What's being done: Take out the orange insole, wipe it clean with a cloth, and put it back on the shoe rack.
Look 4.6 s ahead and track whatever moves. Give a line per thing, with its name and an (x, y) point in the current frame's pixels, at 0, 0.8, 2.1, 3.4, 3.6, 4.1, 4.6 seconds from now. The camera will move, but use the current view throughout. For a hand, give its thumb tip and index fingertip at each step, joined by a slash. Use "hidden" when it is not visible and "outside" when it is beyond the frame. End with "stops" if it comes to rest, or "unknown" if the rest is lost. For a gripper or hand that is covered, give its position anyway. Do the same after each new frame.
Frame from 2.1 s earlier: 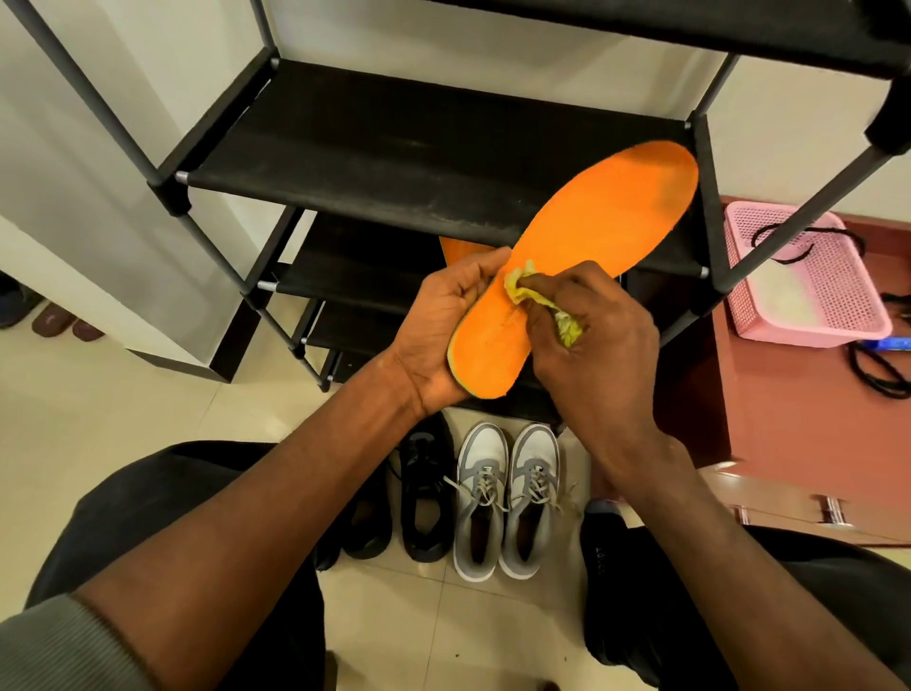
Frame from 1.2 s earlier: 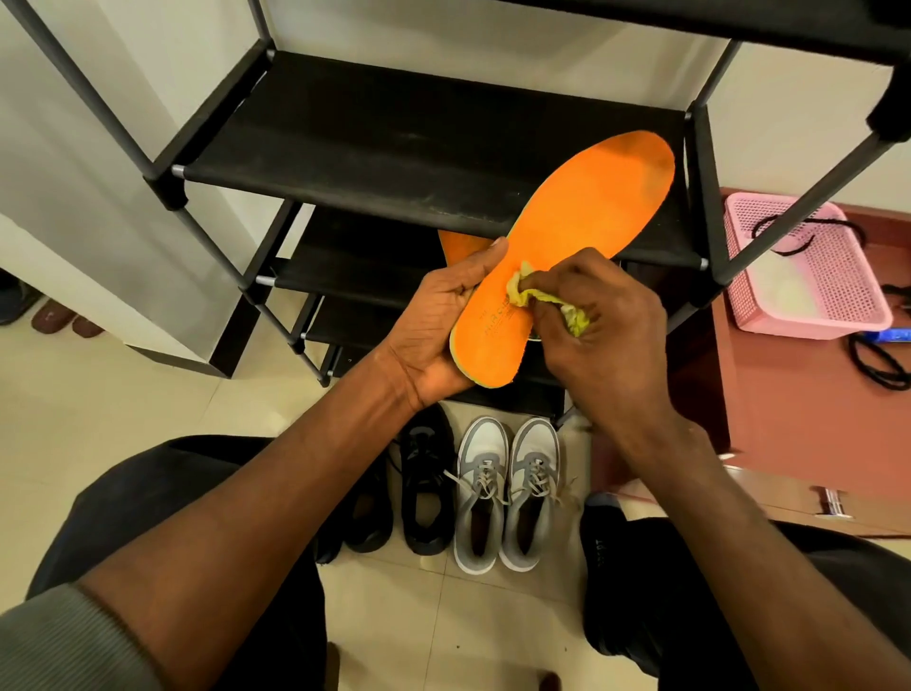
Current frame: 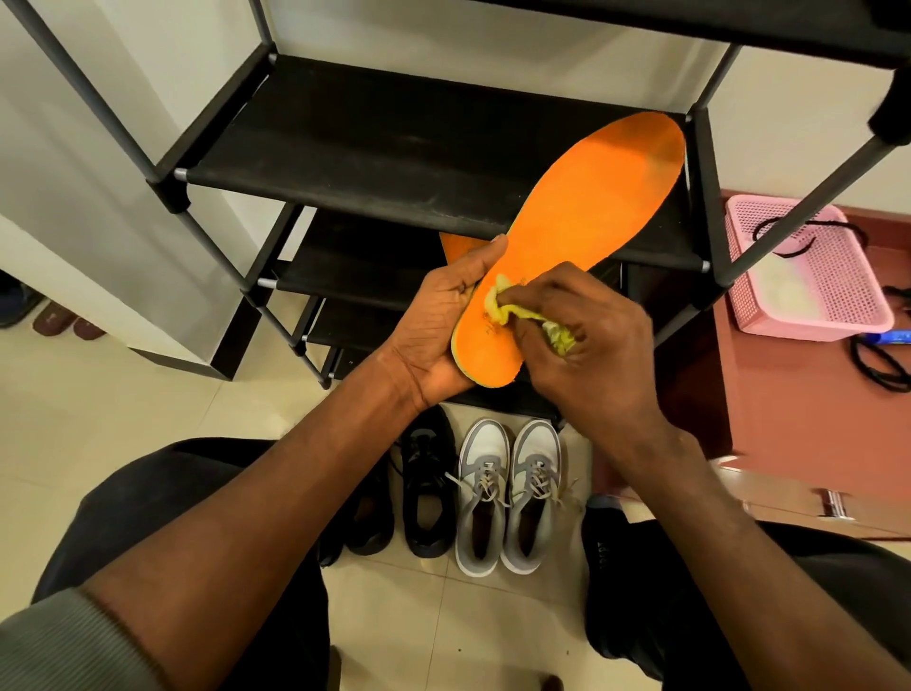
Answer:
orange insole: (562, 239) (560, 237) (546, 221) (574, 247) (585, 243) (557, 237) (545, 226)
yellow cloth: (522, 312) (505, 327) (510, 343) (598, 270) (512, 318) (489, 359) (489, 360)
left hand: (509, 251)/(543, 268) (505, 246)/(535, 265) (486, 234)/(534, 253) (519, 252)/(548, 260) (522, 255)/(555, 274) (501, 247)/(546, 272) (489, 232)/(539, 259)
right hand: (522, 309)/(512, 290) (507, 327)/(491, 309) (513, 339)/(495, 326) (602, 268)/(590, 248) (514, 317)/(500, 295) (492, 355)/(471, 341) (492, 357)/(471, 344)

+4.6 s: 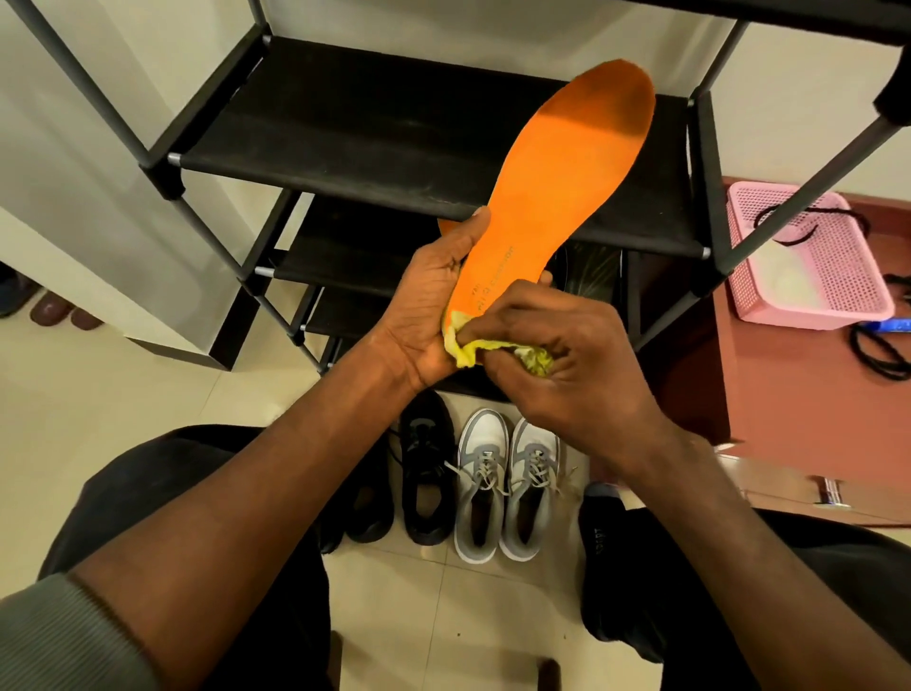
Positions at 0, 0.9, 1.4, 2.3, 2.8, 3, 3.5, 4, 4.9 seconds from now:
orange insole: (544, 211) (538, 250) (537, 304) (523, 338) (511, 341) (516, 350) (485, 317) (434, 359) (380, 291)
yellow cloth: (487, 346) (528, 307) (556, 282) (561, 277) (533, 292) (632, 236) (517, 311) (500, 346) (414, 305)
left hand: (487, 217)/(537, 245) (501, 234)/(532, 251) (535, 259)/(572, 279) (533, 252)/(566, 263) (512, 242)/(568, 276) (531, 274)/(575, 281) (463, 227)/(513, 243) (425, 272)/(458, 300) (370, 309)/(366, 319)
right hand: (490, 343)/(468, 331) (528, 307)/(515, 289) (558, 283)/(547, 262) (561, 280)/(549, 252) (545, 296)/(532, 271) (633, 239)/(632, 207) (529, 314)/(510, 296) (493, 344)/(474, 332) (408, 302)/(409, 289)

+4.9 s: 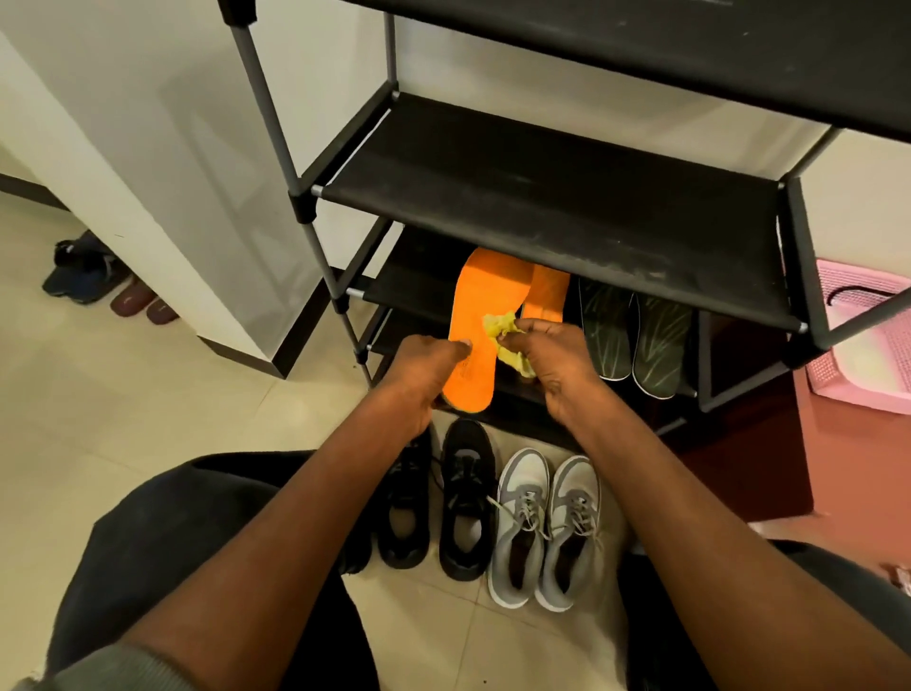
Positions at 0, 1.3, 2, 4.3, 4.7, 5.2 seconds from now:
orange insole: (477, 325) (492, 281) stops
orange insole: (547, 292) (548, 297) (559, 320) (554, 416) stops
yellow cloth: (507, 342) (583, 343) (603, 342) (620, 323) (615, 324) (589, 353)
left hand: (467, 340)/(459, 350) (533, 307)/(512, 325) (542, 338)/(526, 347) (569, 330)/(613, 355) (570, 318)/(624, 346) (568, 321)/(625, 348)
right hand: (501, 339)/(504, 327) (578, 338)/(581, 328) (595, 338)/(597, 328) (633, 332)/(620, 308) (627, 335)/(612, 310) (602, 357)/(585, 341)

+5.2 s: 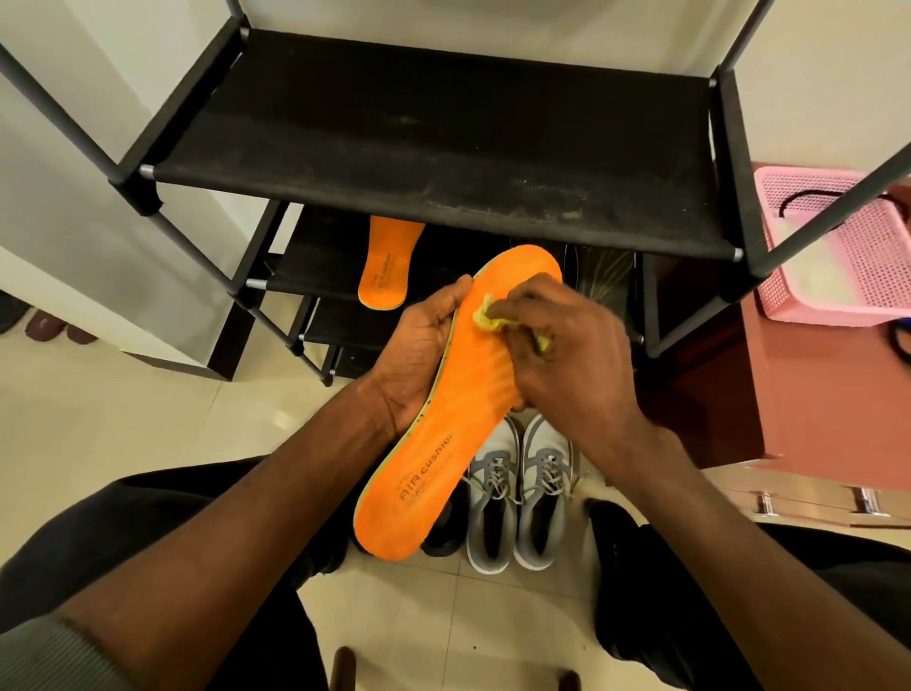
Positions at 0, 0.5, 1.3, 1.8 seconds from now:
yellow cloth: (498, 321) (479, 332) (459, 337) (490, 312)
left hand: (471, 286)/(534, 310) (469, 286)/(526, 313) (460, 283)/(519, 307) (455, 274)/(501, 300)
right hand: (514, 323)/(492, 307) (495, 336)/(472, 319) (478, 341)/(454, 330) (505, 313)/(484, 298)

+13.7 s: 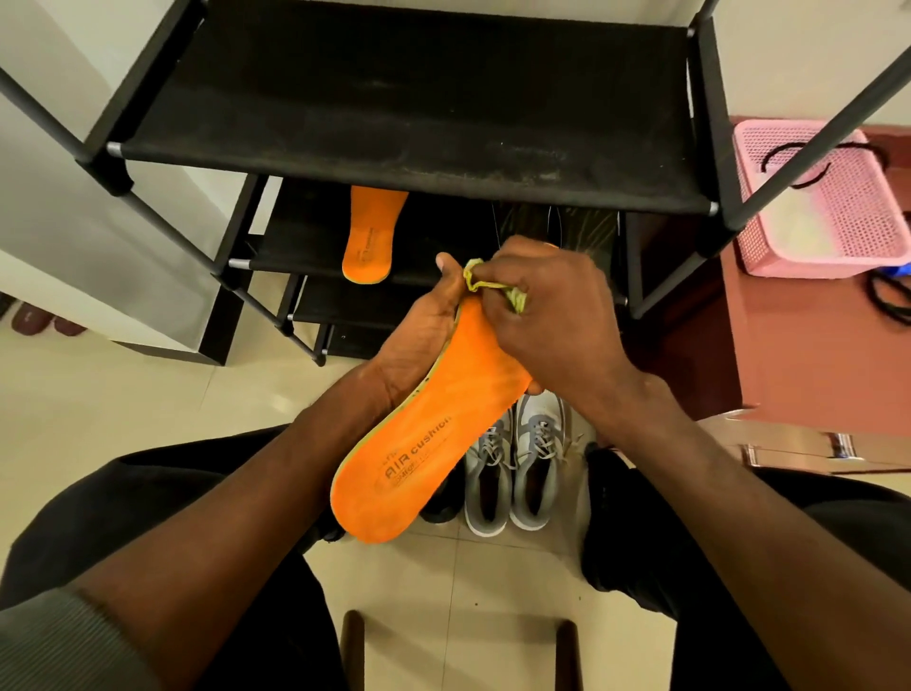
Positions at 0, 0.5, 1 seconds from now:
yellow cloth: (488, 284) (479, 311) (549, 274)
right hand: (490, 283)/(467, 269) (474, 315)/(453, 307) (531, 260)/(528, 240)

